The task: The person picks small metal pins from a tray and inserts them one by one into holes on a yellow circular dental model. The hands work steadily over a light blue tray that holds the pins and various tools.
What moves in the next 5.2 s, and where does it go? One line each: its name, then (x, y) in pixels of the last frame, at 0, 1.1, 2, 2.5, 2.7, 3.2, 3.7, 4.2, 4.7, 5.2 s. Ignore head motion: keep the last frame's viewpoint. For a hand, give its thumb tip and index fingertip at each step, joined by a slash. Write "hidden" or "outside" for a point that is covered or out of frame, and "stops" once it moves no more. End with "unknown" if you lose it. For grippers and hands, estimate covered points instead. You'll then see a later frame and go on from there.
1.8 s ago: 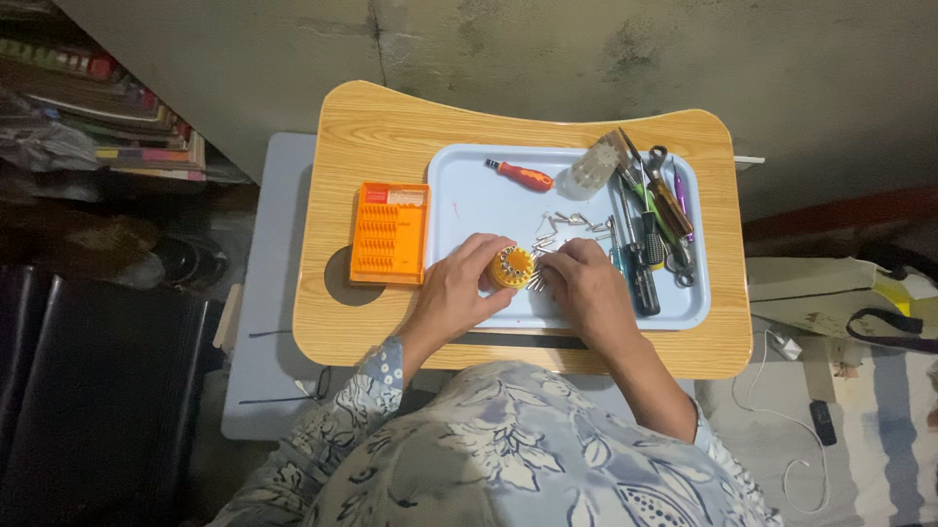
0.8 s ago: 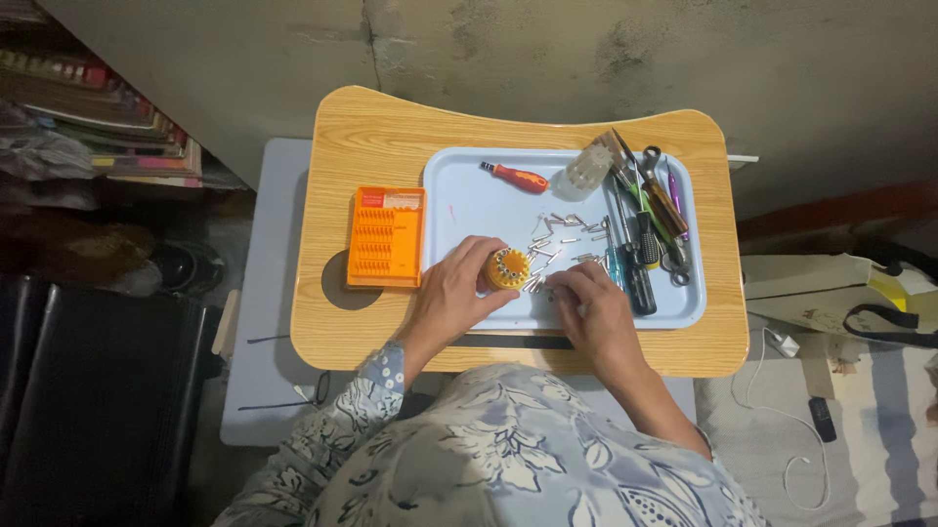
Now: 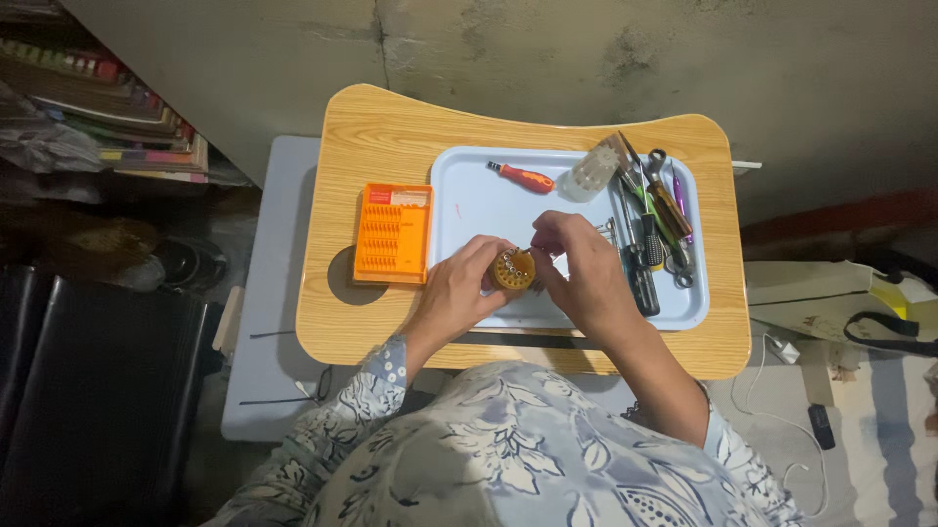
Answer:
right hand: (537, 253)/(542, 222) (522, 258)/(522, 234) (607, 318)/(612, 307) (601, 318)/(594, 301) (600, 314)/(582, 283) (606, 316)/(589, 301) (617, 306)/(607, 292) (606, 310)/(594, 291) (611, 292)/(609, 269) (577, 283)/(579, 271)

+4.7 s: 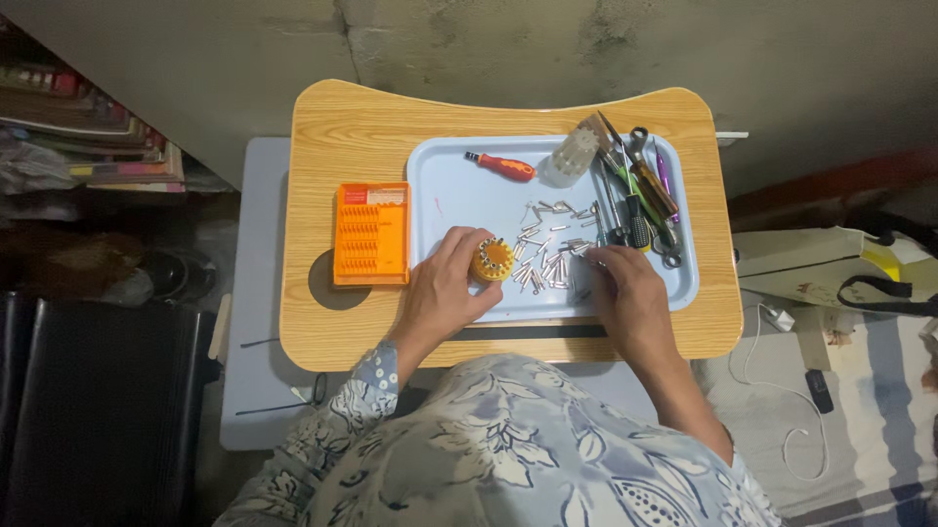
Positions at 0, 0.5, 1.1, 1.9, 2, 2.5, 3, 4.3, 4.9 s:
small metal bit: hidden hidden (531, 241) (521, 258) (518, 256) (505, 246) (495, 246) hidden hidden
right hand: (595, 275)/(592, 252) (561, 268)/(563, 256) (539, 244)/(544, 239) (535, 267)/(528, 250) (527, 268)/(520, 233) (512, 269)/(509, 231) (503, 270)/(499, 242) (589, 291)/(586, 247) (571, 306)/(565, 262)

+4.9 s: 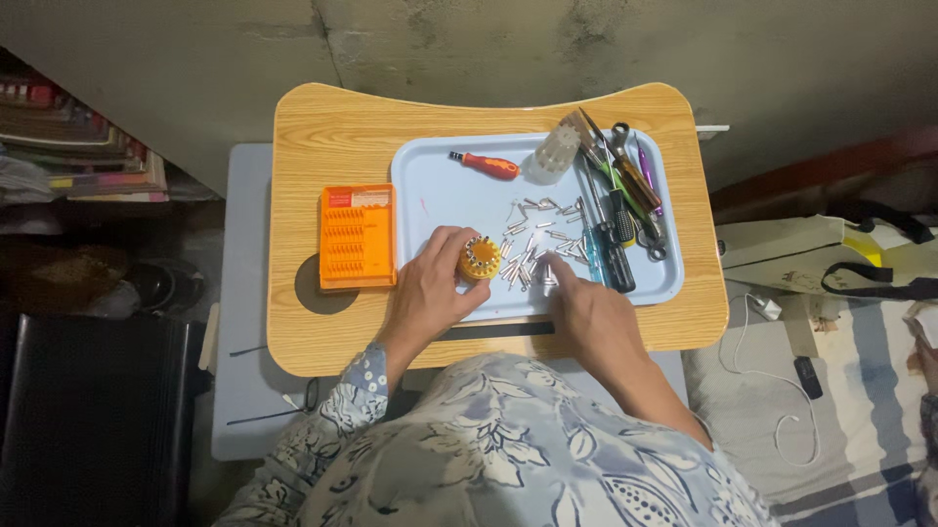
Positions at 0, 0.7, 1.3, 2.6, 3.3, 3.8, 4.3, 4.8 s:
small metal bit: hidden hidden hidden (554, 239) (567, 238) (550, 238) (527, 246) (500, 251)
right hand: (559, 301)/(552, 258) (600, 295)/(591, 254) (573, 249)/(574, 243) (558, 251)/(562, 243) (576, 246)/(574, 237) (553, 247)/(554, 237) (532, 253)/(534, 241) (503, 257)/(510, 229)

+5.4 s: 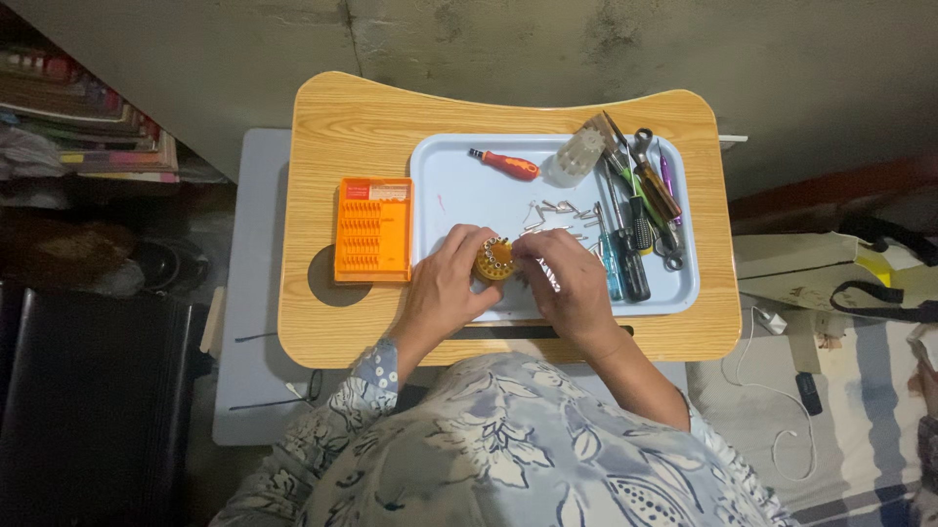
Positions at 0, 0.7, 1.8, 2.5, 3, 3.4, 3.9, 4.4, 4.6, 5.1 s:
small metal bit: (511, 252) (535, 245) (532, 347) (531, 341) (560, 289) (547, 254) (522, 246) (517, 242) (509, 239) hidden
right hand: (522, 263)/(519, 244) (546, 246)/(554, 222) (569, 291)/(557, 274) (545, 362)/(539, 342) (573, 302)/(567, 286) (553, 265)/(558, 237) (525, 256)/(529, 231) (522, 252)/(521, 222) (518, 248)/(512, 212) (573, 240)/(575, 205)

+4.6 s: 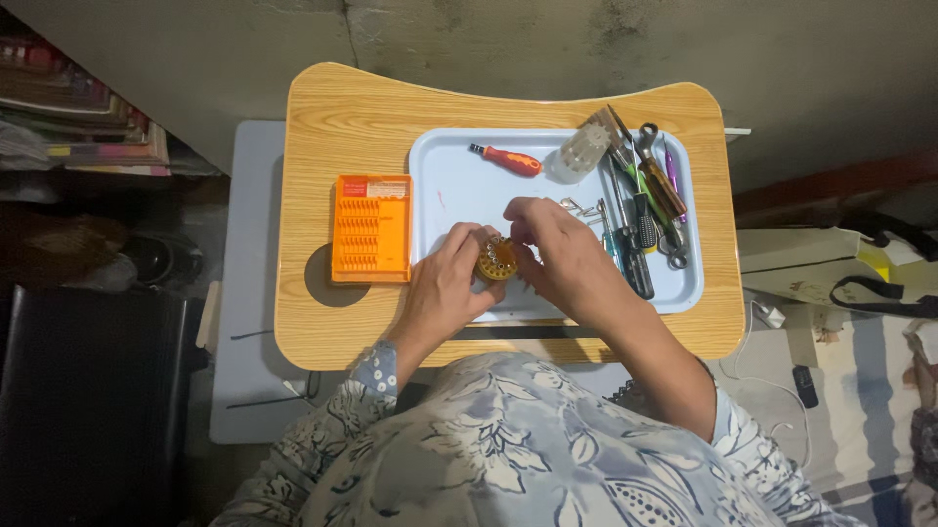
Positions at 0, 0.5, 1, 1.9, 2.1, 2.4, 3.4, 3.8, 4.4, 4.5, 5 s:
right hand: (518, 247)/(512, 211) (574, 240)/(576, 204) (629, 277)/(633, 269) (593, 272)/(596, 263) (593, 270)/(595, 265) (585, 271)/(593, 262) (539, 248)/(531, 231) (532, 250)/(527, 242) (526, 253)/(523, 240) (525, 253)/(523, 238) (522, 258)/(525, 222)

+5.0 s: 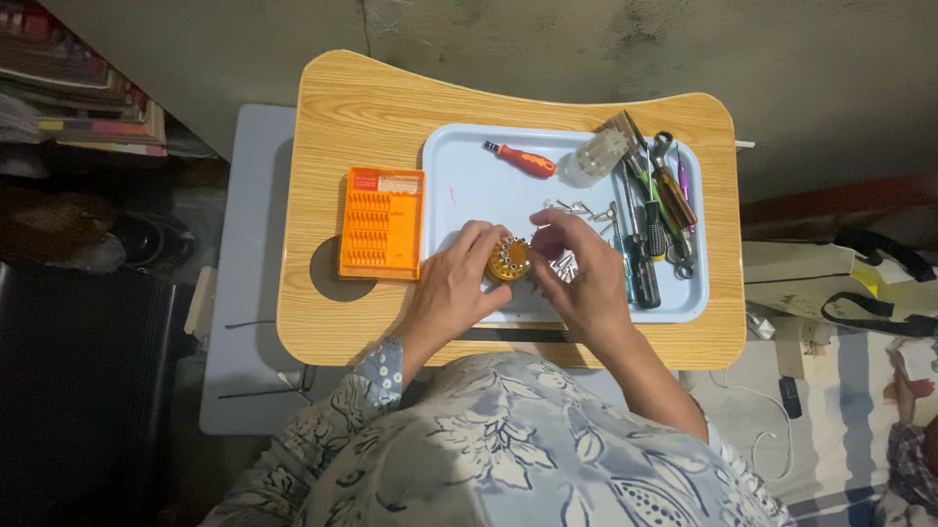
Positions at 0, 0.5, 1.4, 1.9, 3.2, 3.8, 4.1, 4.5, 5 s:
right hand: (533, 259)/(539, 223) (536, 260)/(539, 247) (580, 285)/(582, 275) (605, 281)/(614, 254) (610, 278)/(616, 269) (578, 288)/(579, 280) (578, 278)/(581, 272) (585, 267)/(589, 264) (580, 269)/(573, 253)

